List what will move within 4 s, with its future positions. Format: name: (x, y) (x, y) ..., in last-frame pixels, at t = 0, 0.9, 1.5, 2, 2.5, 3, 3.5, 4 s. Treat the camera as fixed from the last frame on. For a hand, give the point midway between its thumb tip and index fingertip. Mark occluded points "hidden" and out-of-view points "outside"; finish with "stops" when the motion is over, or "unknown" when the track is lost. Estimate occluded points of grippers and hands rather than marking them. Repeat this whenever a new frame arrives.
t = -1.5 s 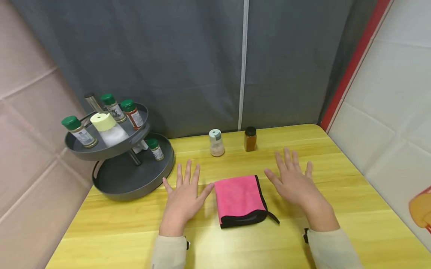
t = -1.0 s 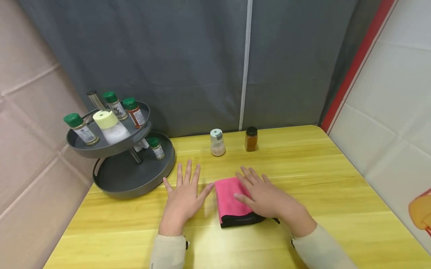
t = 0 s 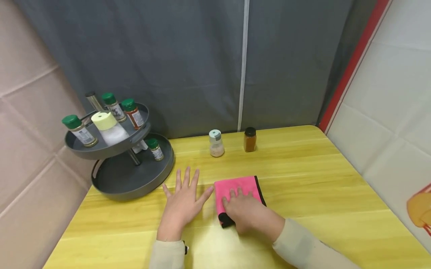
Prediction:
pink cloth with black trim: (238, 191) (235, 191) (236, 181) (252, 173) (261, 170) (263, 170) (258, 171) (258, 171)
left hand: (205, 179) (206, 180) (205, 178) (209, 179) (214, 177) (212, 159) (214, 143) (217, 143)
right hand: (229, 214) (232, 209) (240, 183) (261, 160) (267, 161) (269, 162) (266, 161) (265, 161)

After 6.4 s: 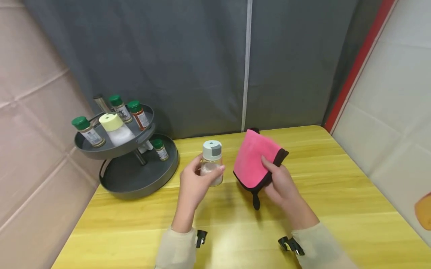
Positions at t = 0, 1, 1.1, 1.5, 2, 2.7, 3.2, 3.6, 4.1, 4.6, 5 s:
pink cloth with black trim: (257, 160) (241, 159) (241, 159) (235, 160) (240, 159) (232, 159) (237, 160) (228, 161) (236, 159) (230, 163) (236, 156)
glass shaker with pale blue lid: (212, 163) (223, 173) (223, 173) (221, 174) (221, 173) (222, 180) (218, 172) (216, 181) (218, 171) (216, 179) (224, 175)
left hand: (218, 160) (222, 174) (222, 174) (222, 174) (224, 174) (228, 176) (222, 172) (223, 174) (221, 172) (224, 175) (227, 176)
right hand: (261, 153) (240, 177) (239, 179) (236, 178) (241, 181) (235, 172) (241, 184) (233, 179) (236, 176) (236, 179) (237, 173)

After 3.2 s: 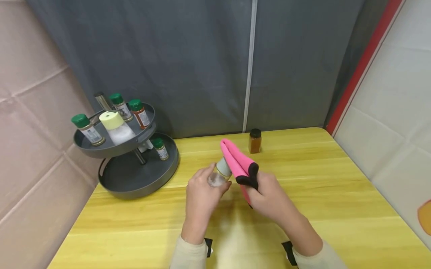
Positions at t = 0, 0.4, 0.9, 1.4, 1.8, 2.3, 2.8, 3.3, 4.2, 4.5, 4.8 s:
pink cloth with black trim: (239, 161) (230, 163) (238, 160) (232, 164) (238, 157) (234, 166) (239, 157) (234, 166) (235, 165) (231, 168) (237, 158)
glass shaker with pale blue lid: (220, 173) (217, 182) (220, 172) (218, 180) (226, 176) (217, 179) (225, 176) (216, 181) (217, 177) (215, 183) (223, 176)
right hand: (243, 186) (235, 181) (238, 177) (238, 180) (239, 174) (239, 179) (240, 175) (240, 177) (243, 186) (236, 184) (236, 172)

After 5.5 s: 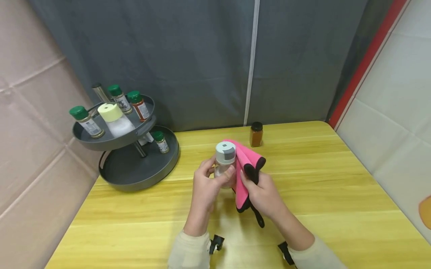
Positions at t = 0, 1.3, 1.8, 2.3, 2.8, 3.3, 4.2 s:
pink cloth with black trim: (245, 169) (249, 159) (247, 169) (246, 175) (253, 154) (249, 175) (251, 161)
left hand: (227, 160) (229, 160) (228, 158) (230, 159) (235, 163) (232, 163) (234, 167)
right hand: (238, 175) (244, 165) (240, 171) (240, 165) (250, 154) (241, 175) (248, 157)

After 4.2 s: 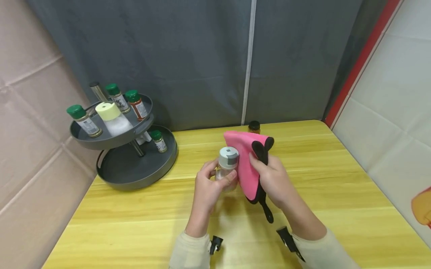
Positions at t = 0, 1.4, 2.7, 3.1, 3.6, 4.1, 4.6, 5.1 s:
pink cloth with black trim: (249, 159) (251, 151) (247, 164) (249, 159) (246, 184) (249, 158) (246, 159) (251, 171)
right hand: (246, 155) (249, 150) (243, 161) (244, 162) (240, 179) (245, 156) (237, 161) (242, 162)

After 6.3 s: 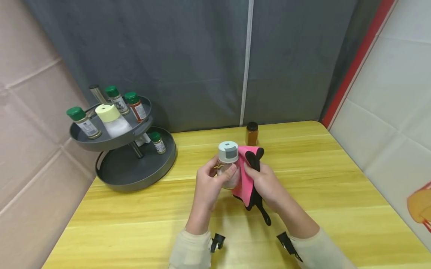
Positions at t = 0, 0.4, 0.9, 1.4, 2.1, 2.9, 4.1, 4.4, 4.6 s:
pink cloth with black trim: (247, 173) (251, 151) (242, 166) (246, 167) (241, 165) (247, 157) (245, 173) (249, 147) (251, 145)
right hand: (241, 164) (248, 148) (234, 176) (238, 172) (233, 182) (242, 154) (238, 169) (245, 150) (242, 154)

